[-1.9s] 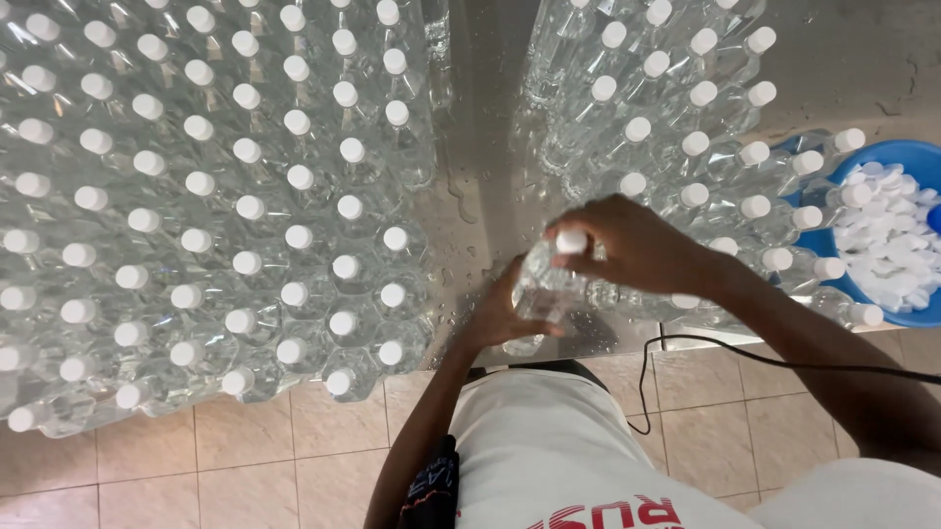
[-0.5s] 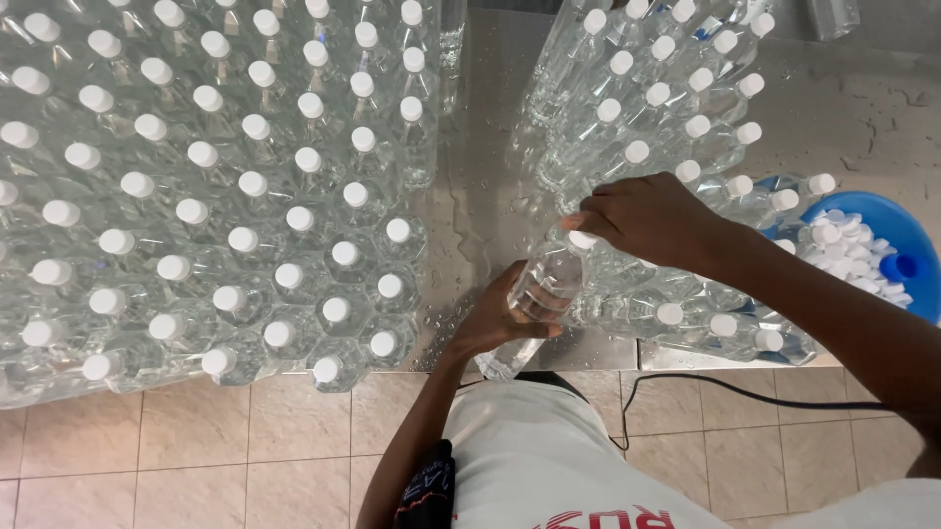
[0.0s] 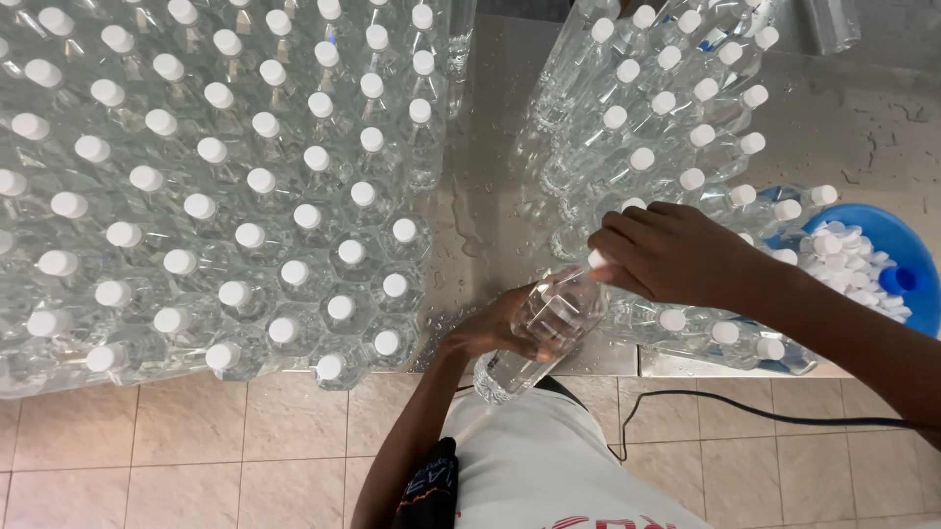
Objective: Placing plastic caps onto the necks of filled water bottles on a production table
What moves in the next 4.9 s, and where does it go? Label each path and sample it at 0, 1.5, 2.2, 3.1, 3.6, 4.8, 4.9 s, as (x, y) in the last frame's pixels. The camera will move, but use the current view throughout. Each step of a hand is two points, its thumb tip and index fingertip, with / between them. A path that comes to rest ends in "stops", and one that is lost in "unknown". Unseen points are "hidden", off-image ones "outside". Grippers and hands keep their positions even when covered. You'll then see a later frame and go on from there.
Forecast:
clear water bottle with white cap: (541, 331) hidden (484, 18) stops
clear water bottle with white cap: hidden (585, 214) (546, 271) (528, 282) (535, 315) (520, 186) (511, 137)
left hand: (551, 364)/(577, 275) (508, 295)/(487, 265) (560, 318)/(536, 253) (546, 277)/(537, 260) (555, 328)/(553, 289) (532, 260)/(480, 208) (519, 277)/(472, 231)
right hand: (594, 274)/(614, 250) (577, 189)/(595, 168) (577, 239)/(581, 212) (557, 188)/(536, 173) (566, 232)/(567, 222) (515, 150)/(523, 134) (499, 108)/(513, 93)

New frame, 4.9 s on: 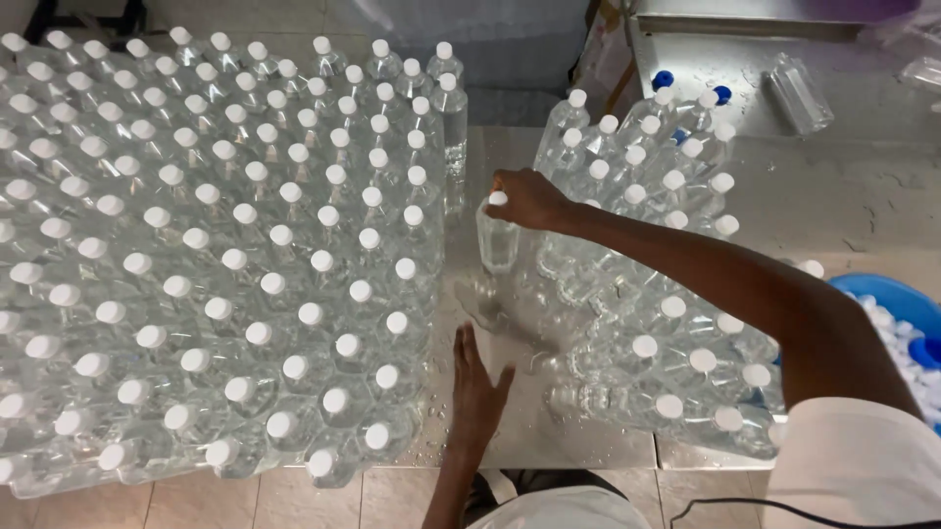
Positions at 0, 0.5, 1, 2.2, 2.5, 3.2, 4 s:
clear water bottle with white cap: (498, 235) (471, 162) stops
clear water bottle with white cap: hidden hidden (528, 239) (529, 366) (531, 372) (546, 407) (558, 428)
left hand: (513, 365)/(466, 323) (523, 385)/(492, 352) (522, 371)/(499, 336) (537, 356)/(528, 344) (552, 385)/(527, 346) (562, 441)/(546, 354) (562, 469)/(572, 382)
right hand: (484, 212)/(496, 199) (470, 132)/(474, 99) (523, 193)/(528, 173) (584, 299)/(575, 288) (563, 296)/(537, 268) (600, 328)/(615, 324) (624, 355)/(659, 357)

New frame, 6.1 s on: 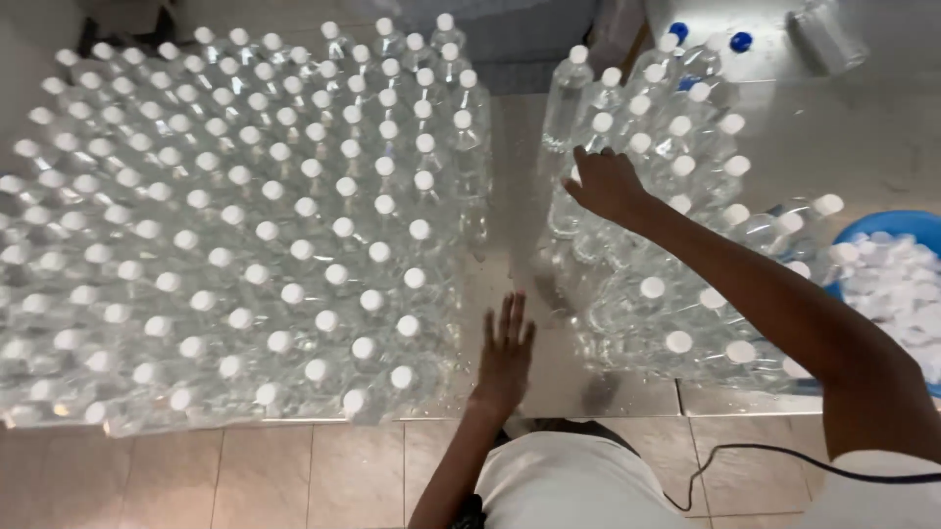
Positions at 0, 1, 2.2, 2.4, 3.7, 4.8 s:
clear water bottle with white cap: (570, 203) (525, 332) (542, 351) (532, 351) (529, 345) (460, 198)
left hand: (534, 376)/(530, 320) (528, 319)/(527, 323) (549, 373)/(555, 331) (528, 372)/(547, 332) (522, 361)/(510, 316) (525, 389)/(501, 340)
right hand: (560, 189)/(577, 159) (597, 246)/(596, 239) (567, 259)/(608, 274) (593, 283)/(572, 260) (596, 286)/(614, 293) (506, 177)/(512, 159)

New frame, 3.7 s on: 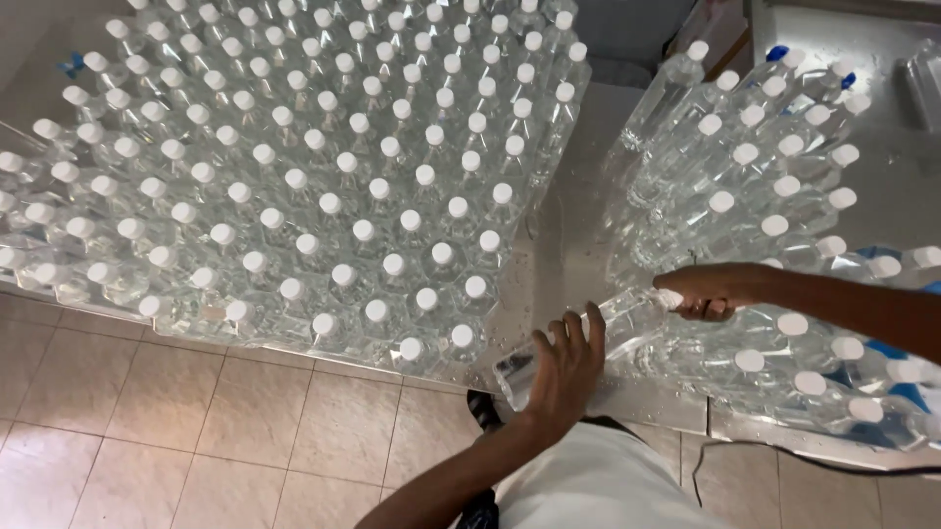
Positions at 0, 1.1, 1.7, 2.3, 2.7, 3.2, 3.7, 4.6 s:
clear water bottle with white cap: (588, 341) (563, 171) stops
clear water bottle with white cap: hidden hidden (616, 305) (577, 328) (581, 329) (590, 332) (591, 351) (587, 323)
left hand: (586, 354)/(586, 307) (578, 384)/(560, 331) (626, 355)/(598, 283) (602, 321)/(587, 307) (604, 315)/(591, 303) (618, 322)/(609, 306) (608, 375)/(618, 334) (606, 346)/(592, 278)
right hand: (667, 296)/(685, 307) (600, 168)/(607, 151) (631, 279)/(647, 257) (685, 252)/(683, 240) (669, 259)/(664, 256) (634, 248)/(625, 227) (650, 284)/(654, 275) (643, 270)/(661, 297)

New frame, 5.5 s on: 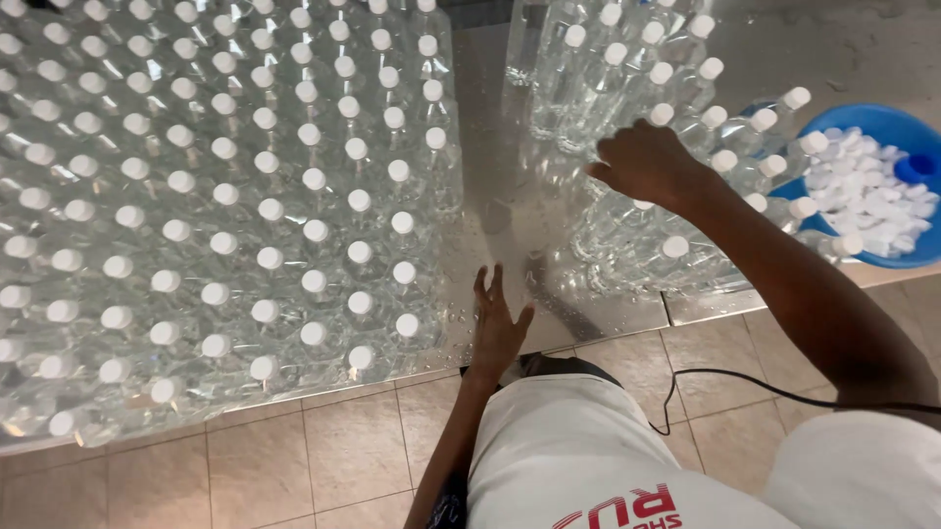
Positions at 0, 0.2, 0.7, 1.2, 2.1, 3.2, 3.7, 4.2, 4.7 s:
clear water bottle with white cap: hidden hidden (546, 278) (510, 269) (543, 272) (559, 261) (458, 246) (446, 230) (446, 230)
clear water bottle with white cap: (556, 88) (556, 88) (556, 88) (556, 88) (556, 88) (556, 88) (556, 88) (573, 98) (551, 202)
left hand: (534, 306)/(500, 266) (551, 307)/(522, 262) (562, 317)/(526, 246) (524, 259)/(516, 257) (560, 278)/(553, 253) (581, 280)/(545, 227) (474, 258)/(484, 267) (503, 263)/(500, 249) (587, 243)/(512, 178)
right hand: (587, 176)/(604, 169) (621, 215)/(638, 194) (566, 271)/(575, 243) (606, 148)/(593, 143) (578, 174)/(550, 173) (609, 183)/(632, 194) (444, 223)/(438, 204) (540, 63)/(554, 34) (546, 163)/(555, 147)

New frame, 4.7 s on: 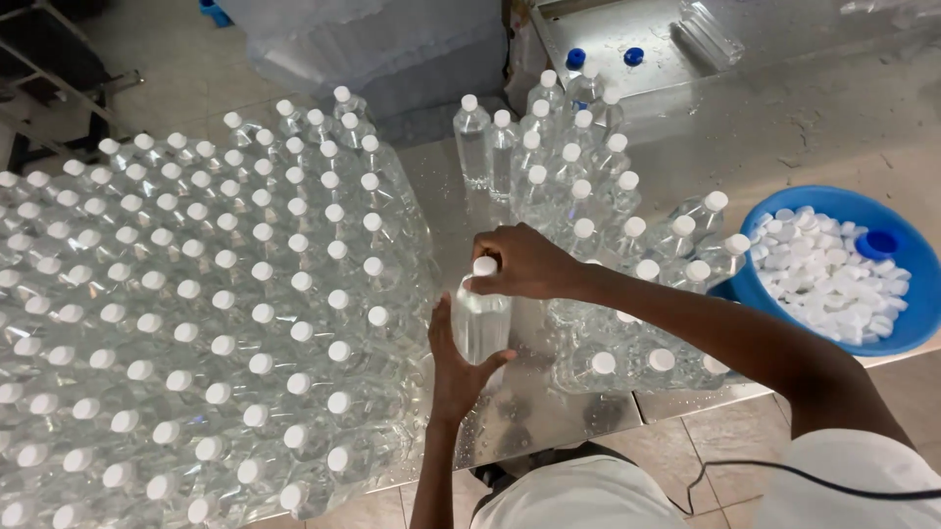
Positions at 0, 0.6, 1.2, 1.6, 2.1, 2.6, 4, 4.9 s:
clear water bottle with white cap: (484, 316) (507, 365) (506, 366) (502, 409) (504, 416) (439, 398) (408, 385) (408, 385)
clear water bottle with white cap: hidden hidden hidden hidden hidden hidden (578, 429) (511, 409)
left hand: (519, 358)/(447, 295) (520, 347)/(511, 343) (536, 375)/(510, 351) (520, 434)/(517, 387) (522, 437)/(504, 391) (479, 403)/(424, 385) (611, 458)/(562, 383) (522, 395)/(520, 388)
right hand: (467, 286)/(480, 267) (535, 268)/(530, 256) (504, 288)/(478, 282) (512, 328)/(518, 315) (541, 319)/(574, 321) (425, 391)/(436, 370) (586, 424)/(573, 396) (547, 375)/(534, 352)

